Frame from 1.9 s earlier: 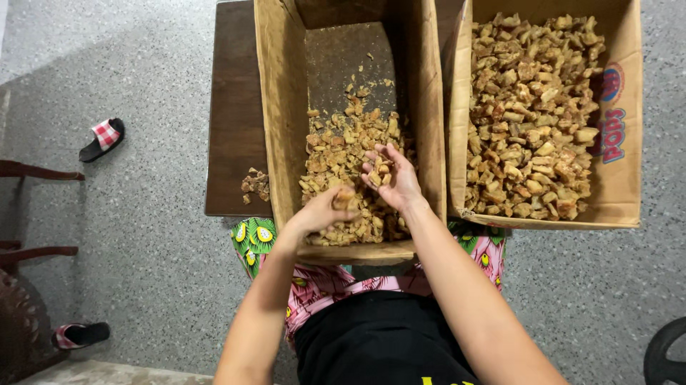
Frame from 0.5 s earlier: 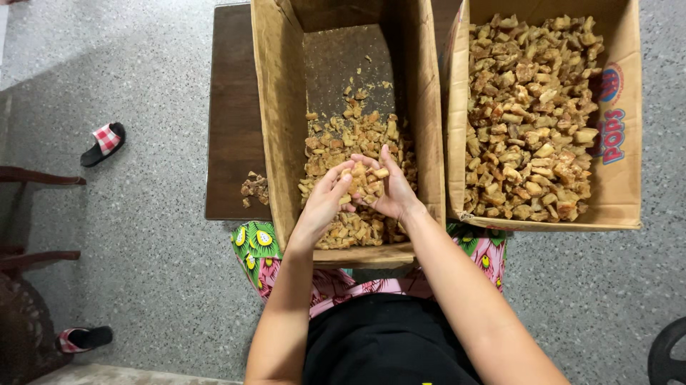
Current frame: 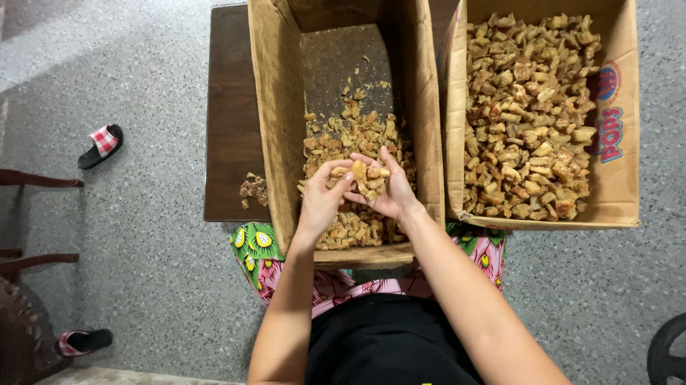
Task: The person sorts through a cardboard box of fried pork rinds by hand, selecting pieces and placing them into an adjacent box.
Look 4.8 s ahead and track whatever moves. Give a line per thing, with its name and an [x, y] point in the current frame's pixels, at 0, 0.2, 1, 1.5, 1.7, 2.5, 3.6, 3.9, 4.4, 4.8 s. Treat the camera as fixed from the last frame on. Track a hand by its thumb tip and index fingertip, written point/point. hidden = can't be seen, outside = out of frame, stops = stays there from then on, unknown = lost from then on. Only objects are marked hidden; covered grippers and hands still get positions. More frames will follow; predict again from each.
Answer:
handful of fried pork rinds: [367, 179] [368, 179] [371, 173] [371, 178] [367, 177] [517, 126] hidden hidden hidden hidden
pile of small pork rind pieces: [348, 178] [348, 178] [348, 178] [348, 178] [348, 178] [348, 178] [348, 178] [351, 171] [356, 156] [359, 159]
left hand: [349, 175]/[351, 165] [355, 171]/[356, 158] [341, 167]/[344, 144] [356, 159]/[360, 151] [328, 159]/[331, 152] [319, 175]/[321, 169] [335, 185]/[308, 160] [370, 192]/[339, 170] [340, 137]/[325, 123] [367, 174]/[361, 162]
right hand: [385, 149]/[352, 157] [381, 150]/[352, 155] [387, 154]/[361, 148] [381, 153]/[355, 156] [380, 155]/[355, 153] [548, 107]/[528, 100] [381, 159]/[376, 155] [401, 156]/[398, 156] stops

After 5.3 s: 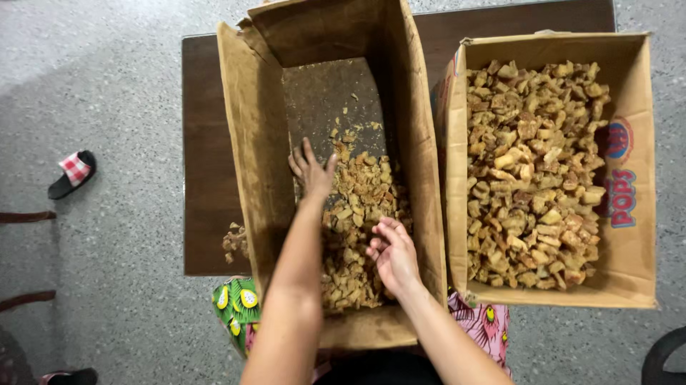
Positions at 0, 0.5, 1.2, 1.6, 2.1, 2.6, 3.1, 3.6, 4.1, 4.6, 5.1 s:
handful of fried pork rinds: hidden hidden hidden hidden [353, 279] [352, 258] [355, 267] [355, 266] [354, 263] [353, 265] [356, 273]
pile of small pork rind pieces: [357, 227] [352, 237] [348, 262] [344, 265] [347, 319] stops
left hand: [337, 156]/[305, 137] [395, 188]/[391, 169] [351, 271]/[328, 223] [359, 284]/[361, 259] [338, 265]/[358, 247] [325, 254]/[340, 244] [324, 249]/[340, 246] [346, 259]/[336, 237] [320, 249]/[335, 243] [325, 248]/[343, 254] [338, 259]/[345, 244]
right hand: [384, 226]/[384, 221] [393, 220]/[390, 216] [406, 212]/[403, 210] [398, 217]/[396, 215] [365, 236]/[342, 248] [373, 227]/[355, 234] [357, 247]/[346, 254] [354, 252]/[345, 245] [358, 253]/[349, 248] [353, 251]/[348, 252] [359, 246]/[346, 253]

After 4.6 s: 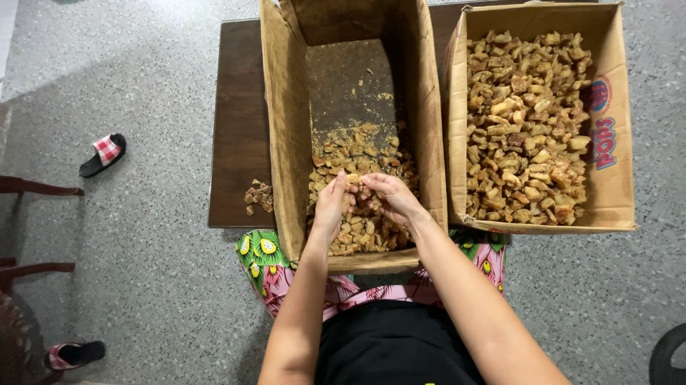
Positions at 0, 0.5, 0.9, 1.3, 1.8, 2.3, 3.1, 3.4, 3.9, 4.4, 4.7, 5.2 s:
handful of fried pork rinds: [364, 192] [367, 198] [373, 191] [375, 187] [397, 170] [404, 174] [370, 193] [369, 193] [366, 195] [372, 202] [370, 203] [367, 193]
left hand: [341, 174]/[356, 184] [353, 181]/[359, 173] [348, 188]/[343, 162] [357, 185]/[357, 167] [356, 171]/[362, 158] [375, 226]/[376, 223] [341, 183]/[347, 183] [352, 189]/[348, 179] [334, 178]/[344, 185] [350, 186]/[351, 191] [352, 188]/[353, 196] [329, 176]/[346, 184]
right hand: [366, 178]/[360, 181] [371, 172]/[359, 181] [387, 159]/[362, 171] [380, 162]/[362, 170] [408, 151]/[392, 151] [413, 156]/[409, 146] [363, 182]/[360, 176] [363, 183]/[363, 176] [362, 191]/[357, 179] [357, 190]/[357, 194] [356, 194]/[358, 198] [367, 183]/[362, 180]

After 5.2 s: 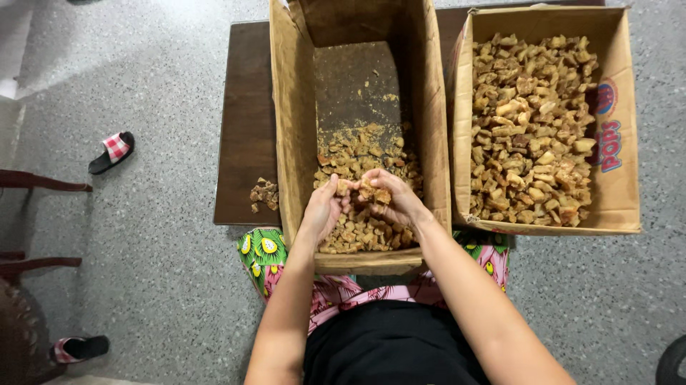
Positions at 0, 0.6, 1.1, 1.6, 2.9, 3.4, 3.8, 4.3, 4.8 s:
handful of fried pork rinds: [370, 192] [374, 198] [375, 198] [367, 209] [394, 180] [592, 189] hidden hidden hidden
left hand: [332, 175]/[349, 183] [330, 175]/[350, 174] [331, 178]/[343, 176] [347, 183]/[352, 180] [336, 179]/[336, 170] [336, 183]/[334, 172] [329, 179]/[325, 168] [387, 231]/[372, 190] [371, 236]/[357, 192]
right hand: [370, 182]/[365, 179] [368, 177]/[363, 176] [369, 176]/[361, 177] [355, 193]/[352, 193] [398, 165]/[389, 154] [606, 159]/[608, 146] [531, 151]/[548, 131] [403, 171]/[403, 163] [405, 172]/[405, 165]

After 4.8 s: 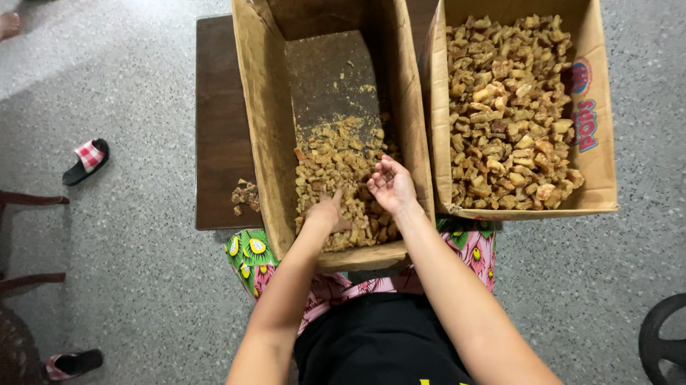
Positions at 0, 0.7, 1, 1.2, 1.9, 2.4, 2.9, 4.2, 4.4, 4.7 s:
handful of fried pork rinds: hidden hidden [330, 183] [348, 182] [327, 188] [333, 190] [329, 200] [348, 180] stops
left hand: [356, 229]/[340, 185] [365, 227]/[367, 207] [338, 180]/[337, 179] [345, 168]/[342, 157] [289, 182]/[308, 172] [312, 187]/[317, 178] [310, 183]/[310, 189] [353, 230]/[325, 204] [367, 242]/[346, 212] [357, 242]/[351, 231]
right hand: [386, 162]/[386, 156] [382, 160]/[382, 157] [376, 159]/[370, 160] [359, 153]/[341, 160] [346, 166]/[333, 175] [337, 170]/[324, 177] [322, 191]/[315, 190] [360, 155]/[344, 162] [358, 155]/[343, 160] [351, 161]/[339, 163]

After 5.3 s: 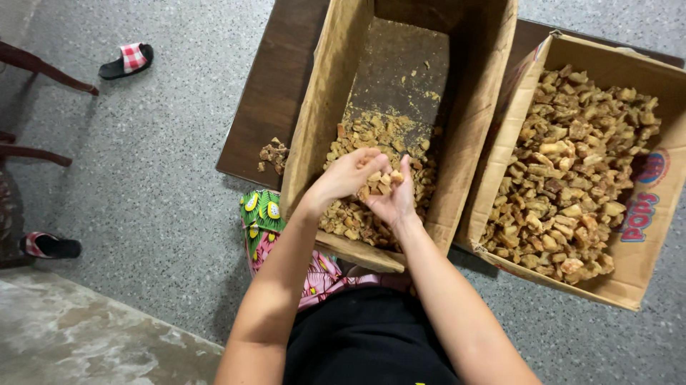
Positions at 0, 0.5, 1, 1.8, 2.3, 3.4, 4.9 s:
handful of fried pork rinds: [384, 182] [374, 179] [369, 180] [386, 178] [401, 162] hidden hidden
handful of fried pork rinds: hidden hidden hidden hidden hidden [345, 159] [356, 176]
pile of small pork rind pieces: [375, 179] [375, 179] [375, 179] [375, 179] [363, 181] [360, 188] [360, 188]
left hand: [384, 161]/[383, 153] [346, 164]/[350, 149] [355, 152]/[352, 160] [327, 177]/[327, 161] [357, 182]/[351, 150] [358, 165]/[359, 161] [348, 168]/[348, 156]
right hand: [409, 154]/[373, 150] [397, 158]/[368, 150] [391, 159]/[358, 153] [410, 159]/[386, 158] [420, 142]/[407, 142] [397, 141]/[389, 137] [367, 157]/[353, 148]

